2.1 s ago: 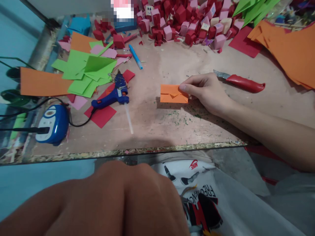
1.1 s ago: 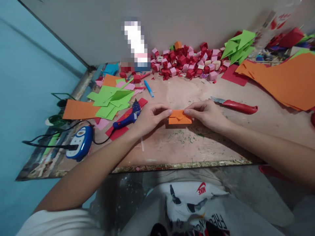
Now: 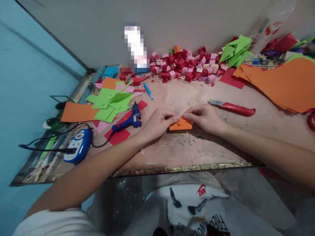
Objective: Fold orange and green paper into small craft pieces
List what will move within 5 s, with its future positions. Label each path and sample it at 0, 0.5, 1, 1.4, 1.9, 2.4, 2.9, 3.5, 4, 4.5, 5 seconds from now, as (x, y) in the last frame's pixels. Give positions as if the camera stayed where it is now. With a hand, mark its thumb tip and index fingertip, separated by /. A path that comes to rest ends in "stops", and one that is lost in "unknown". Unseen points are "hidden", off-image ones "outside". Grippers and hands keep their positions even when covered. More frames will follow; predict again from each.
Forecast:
small folded orange paper: (181, 124) (182, 122) (179, 118) (179, 121) (178, 117) (180, 118) (179, 119) (182, 114) (182, 114) (181, 112) (176, 105)
left hand: (183, 117)/(177, 127) (177, 125)/(179, 116) (175, 115)/(176, 116) (177, 119)/(177, 120) (176, 113)/(175, 118) (176, 116)/(176, 121) (176, 120)/(176, 110) (174, 119)/(176, 110) (177, 123)/(178, 117) (179, 120)/(178, 118) (175, 112)/(173, 114)
right hand: (179, 116)/(183, 122) (179, 113)/(182, 119) (179, 121)/(179, 114) (181, 119)/(182, 118) (179, 116)/(183, 119) (180, 120)/(182, 123) (180, 120)/(182, 124) (181, 116)/(183, 117) (181, 115)/(183, 117) (179, 116)/(183, 119) (185, 109)/(185, 99)

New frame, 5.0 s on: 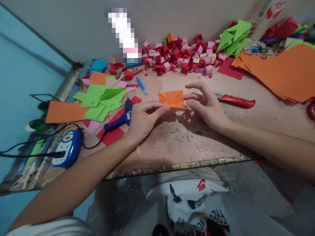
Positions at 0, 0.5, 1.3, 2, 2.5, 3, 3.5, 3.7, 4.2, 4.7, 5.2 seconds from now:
small folded orange paper: (171, 100) (172, 100) (174, 100) (175, 99) (174, 102) (176, 106) (177, 114) (178, 116) (179, 115) (177, 116) (179, 122)
left hand: (171, 108)/(169, 110) (171, 105)/(168, 108) (172, 104)/(167, 109) (174, 106)/(162, 100) (176, 107)/(175, 108) (178, 108)/(173, 114) (175, 114)/(175, 116) (180, 120)/(178, 118) (177, 111)/(175, 116) (168, 105)/(171, 112) (174, 112)/(174, 120)
right hand: (181, 103)/(181, 92) (177, 116)/(177, 107) (178, 107)/(183, 108) (178, 107)/(181, 107) (178, 110)/(183, 99) (176, 110)/(180, 115) (172, 123)/(176, 124) (174, 122)/(175, 125) (174, 123)/(178, 128) (179, 116)/(186, 131) (173, 131)/(176, 126)

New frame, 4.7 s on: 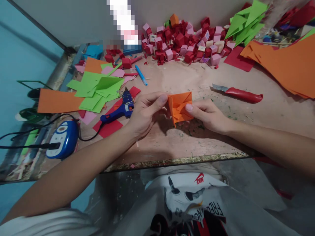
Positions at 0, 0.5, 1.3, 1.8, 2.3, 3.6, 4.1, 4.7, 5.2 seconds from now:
small folded orange paper: (180, 108) (182, 115) (183, 118) (181, 122) (183, 120) (187, 105) (185, 104) (181, 117) (182, 111)
left hand: (171, 96)/(173, 104) (177, 104)/(177, 113) (182, 111)/(180, 115) (180, 112)/(178, 119) (181, 112)/(179, 118) (183, 113)/(177, 122) (179, 107)/(176, 115) (183, 110)/(179, 118) (179, 107)/(176, 114)
right hand: (183, 108)/(189, 125) (175, 125)/(178, 119) (176, 118)/(183, 123) (175, 118)/(180, 122) (176, 112)/(179, 118) (181, 97)/(185, 105) (183, 97)/(187, 103) (175, 111)/(178, 114) (177, 103)/(183, 111)

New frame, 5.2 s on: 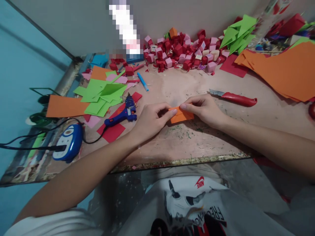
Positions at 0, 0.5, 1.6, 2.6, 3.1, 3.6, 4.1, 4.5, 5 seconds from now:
small folded orange paper: (181, 115) (180, 116) (174, 113) (180, 110) (182, 106) (182, 107) (181, 107) (176, 102) (176, 101)
left hand: (178, 111)/(175, 117) (180, 109)/(171, 120) (171, 104)/(170, 106) (170, 104)/(169, 96) (179, 118)/(178, 115) (183, 123)/(181, 113) (181, 115)/(179, 112) (178, 106)/(173, 109) (178, 105)/(171, 109)
right hand: (176, 107)/(182, 114) (176, 107)/(184, 117) (177, 113)/(178, 111) (178, 108)/(180, 111) (179, 105)/(181, 107) (179, 104)/(181, 108) (177, 106)/(182, 111) (180, 112)/(179, 111) (179, 117)/(174, 105)

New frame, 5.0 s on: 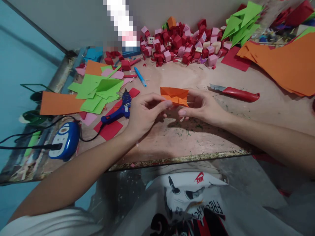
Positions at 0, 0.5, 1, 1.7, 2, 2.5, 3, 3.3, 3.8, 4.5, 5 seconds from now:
small folded orange paper: (174, 97) (166, 88) (168, 89) (173, 89) (172, 91) (176, 101) (176, 104) (176, 104) (176, 102) stops
left hand: (177, 101)/(170, 106) (169, 91)/(163, 101) (171, 93)/(163, 104) (170, 95)/(160, 87) (172, 97)/(169, 100) (178, 106)/(174, 104) (175, 105)/(174, 108) (176, 105)/(174, 110) (177, 102)/(172, 111) (176, 103)/(172, 113) (177, 102)/(172, 114)
right hand: (178, 114)/(173, 101) (180, 102)/(186, 90) (179, 102)/(181, 100) (183, 95)/(186, 97) (181, 99)/(185, 88) (174, 104)/(178, 105) (172, 109)/(179, 109) (172, 107)/(179, 110) (172, 110)/(179, 110) (174, 104)/(181, 109) (172, 104)/(181, 111)

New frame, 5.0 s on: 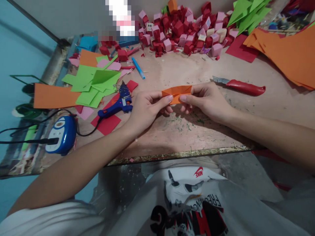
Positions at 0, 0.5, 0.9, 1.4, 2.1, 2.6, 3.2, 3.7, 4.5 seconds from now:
small folded orange paper: (177, 94) (180, 87) (180, 89) (179, 90) (170, 82) (171, 83) (177, 93) (176, 94) (177, 98)
left hand: (177, 94)/(172, 108) (175, 96)/(163, 95) (174, 97)/(166, 97) (178, 95)/(169, 94) (170, 86)/(166, 99) (173, 87)/(166, 100) (179, 97)/(174, 104) (178, 96)/(175, 103) (180, 103)/(177, 107)
right hand: (173, 97)/(182, 104) (178, 88)/(185, 96) (178, 88)/(184, 97) (176, 90)/(181, 97) (179, 92)/(187, 89) (178, 90)/(188, 91) (173, 97)/(180, 102) (172, 97)/(182, 104) (169, 108)/(178, 109)

